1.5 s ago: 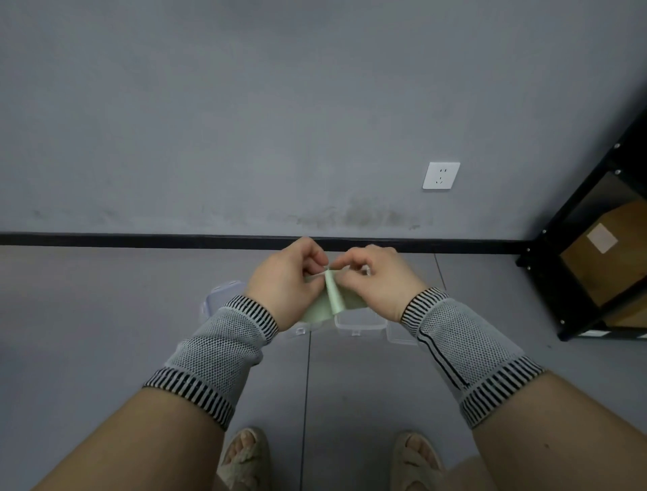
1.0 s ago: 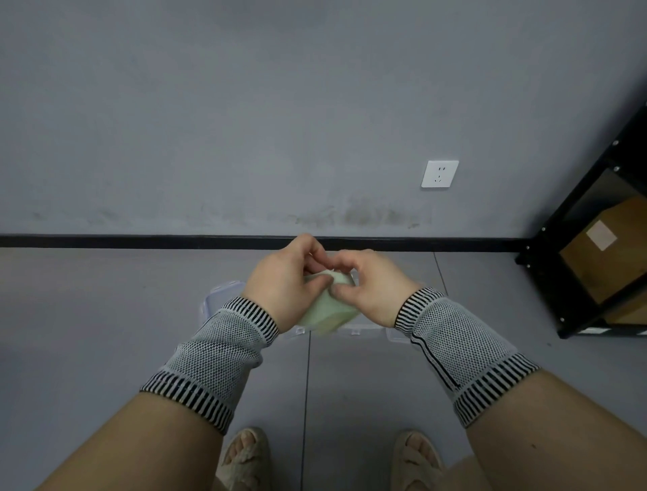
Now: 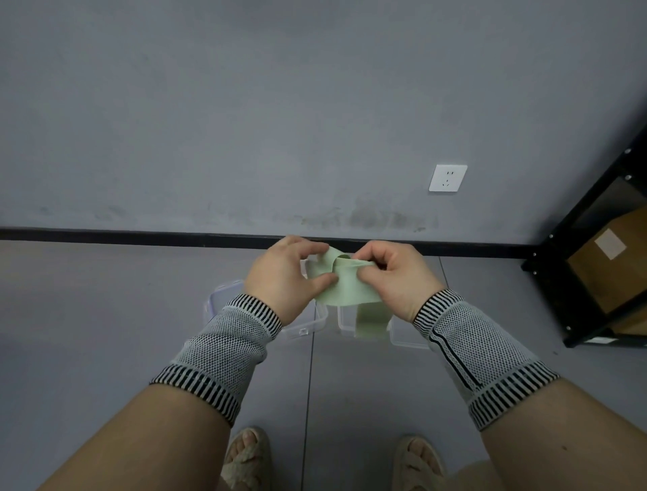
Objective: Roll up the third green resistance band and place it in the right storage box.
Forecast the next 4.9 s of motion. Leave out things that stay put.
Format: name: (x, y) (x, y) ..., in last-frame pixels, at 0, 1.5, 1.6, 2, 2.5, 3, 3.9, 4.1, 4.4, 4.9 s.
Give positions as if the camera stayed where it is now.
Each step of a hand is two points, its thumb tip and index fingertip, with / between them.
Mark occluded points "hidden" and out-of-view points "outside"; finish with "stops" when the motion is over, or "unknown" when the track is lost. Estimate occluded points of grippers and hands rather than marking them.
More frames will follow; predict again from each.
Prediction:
light green resistance band: (346, 282) (321, 260) (324, 262) (320, 299) (339, 284) (356, 271) (334, 304) (334, 288) (348, 263) (312, 261)
left hand: (335, 269)/(329, 246) (271, 239)/(274, 232) (275, 239)/(278, 233) (323, 248)/(321, 248) (323, 248)/(328, 260) (329, 267)/(322, 291) (333, 265)/(336, 284) (326, 268)/(318, 286) (309, 255)/(305, 279) (317, 244)/(300, 245)
right hand: (359, 270)/(349, 268) (354, 255)/(346, 255) (352, 254)/(346, 254) (329, 265)/(331, 236) (352, 240)/(350, 243) (409, 228)/(405, 232) (333, 265)/(329, 272) (351, 263)/(346, 273) (393, 248)/(386, 258) (307, 289)/(324, 268)

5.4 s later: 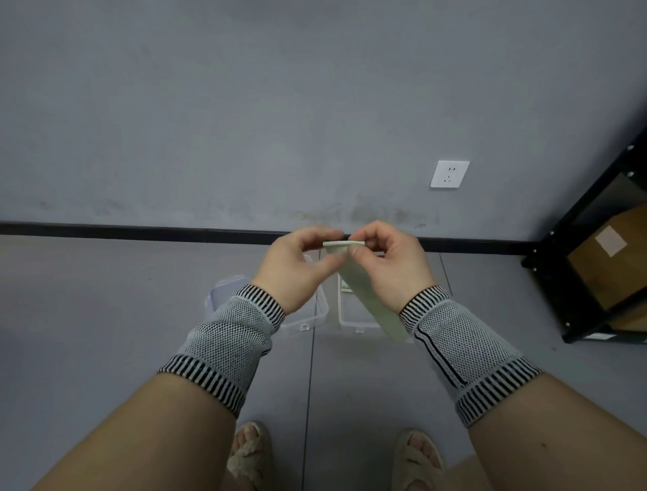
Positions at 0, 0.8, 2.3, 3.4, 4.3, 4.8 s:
light green resistance band: (359, 281) (348, 291) (342, 289) (334, 288) (342, 283) (332, 282)
left hand: (343, 251)/(347, 239) (339, 254)/(343, 255) (334, 245)/(340, 250) (339, 252)/(336, 246) (333, 254)/(333, 245) (338, 247)/(337, 248)

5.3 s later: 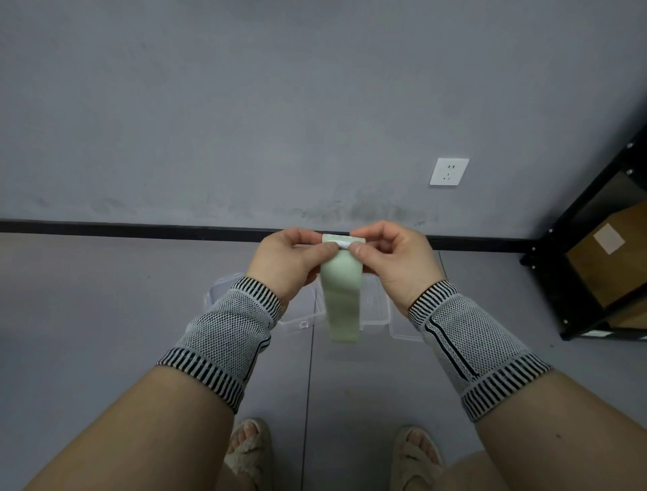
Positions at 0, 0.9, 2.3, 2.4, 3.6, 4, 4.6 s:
light green resistance band: (342, 273) (328, 280) (333, 269) (340, 276) (345, 271) (337, 269) (345, 260)
left hand: (335, 246)/(330, 244) (329, 263)/(324, 246) (328, 249)/(325, 237) (331, 255)/(329, 239) (332, 255)/(334, 241) (331, 250)/(331, 242) (329, 250)/(339, 245)
right hand: (350, 249)/(350, 239) (329, 300)/(319, 249) (349, 243)/(346, 240) (350, 247)/(350, 241) (353, 248)/(351, 242) (349, 258)/(354, 245) (362, 242)/(358, 240)

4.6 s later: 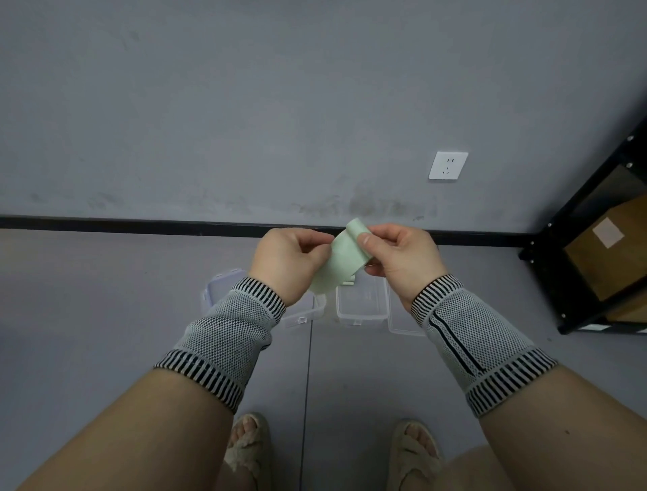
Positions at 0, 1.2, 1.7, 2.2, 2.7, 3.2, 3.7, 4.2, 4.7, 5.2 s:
left hand: (327, 244)/(336, 239) (343, 239)/(340, 230) (335, 245)/(332, 241) (337, 243)/(340, 234) (327, 254)/(332, 240) (336, 240)/(327, 242) (333, 246)/(331, 242) (333, 247)/(332, 245) (327, 245)/(327, 247) (319, 249)/(341, 236)
right hand: (360, 236)/(356, 234) (342, 247)/(349, 237) (340, 249)/(338, 241) (336, 256)/(347, 238) (347, 246)/(351, 233) (325, 262)/(338, 234) (340, 255)/(339, 237) (329, 285)/(327, 227) (335, 279)/(335, 236) (349, 274)/(352, 226)

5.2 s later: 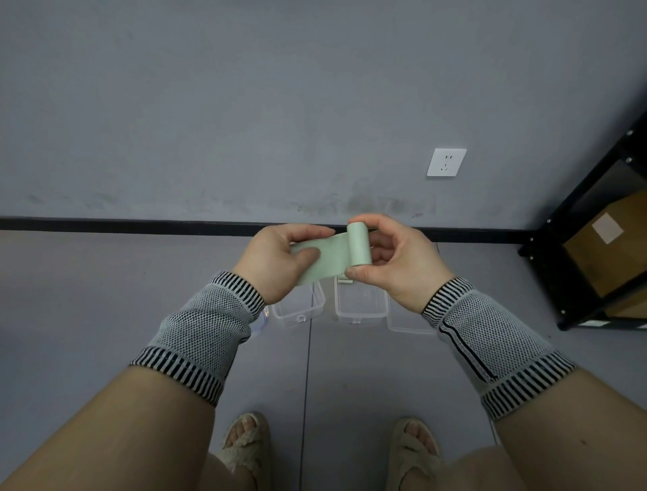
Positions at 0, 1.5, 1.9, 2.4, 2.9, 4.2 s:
light green resistance band: (344, 250) (338, 250) (351, 243) (333, 247) (337, 238) (334, 246)
left hand: (315, 248)/(336, 234) (318, 237)/(324, 235) (337, 237)/(337, 235) (332, 228)/(326, 222) (322, 230)/(315, 204) (312, 242)/(309, 220)
right hand: (345, 273)/(347, 225) (351, 250)/(342, 216) (329, 258)/(335, 220) (339, 246)/(334, 226) (347, 239)/(345, 217) (327, 272)/(339, 227)

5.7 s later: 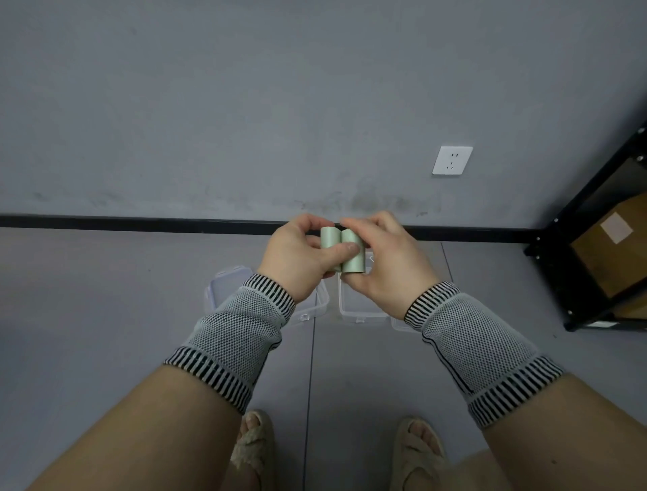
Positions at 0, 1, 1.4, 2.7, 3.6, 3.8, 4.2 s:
light green resistance band: (346, 249) (337, 233) (347, 233) (354, 234) (360, 278) (351, 284) (350, 285)
left hand: (355, 246)/(338, 229) (337, 225)/(329, 212) (336, 226)/(328, 207) (347, 239)/(342, 226) (343, 282)/(340, 264) (346, 297)/(340, 274) (345, 298)/(339, 276)
right hand: (339, 272)/(338, 218) (342, 248)/(350, 209) (353, 240)/(351, 220) (366, 232)/(370, 229) (362, 280)/(365, 278) (353, 284)/(356, 284) (353, 283)/(357, 285)

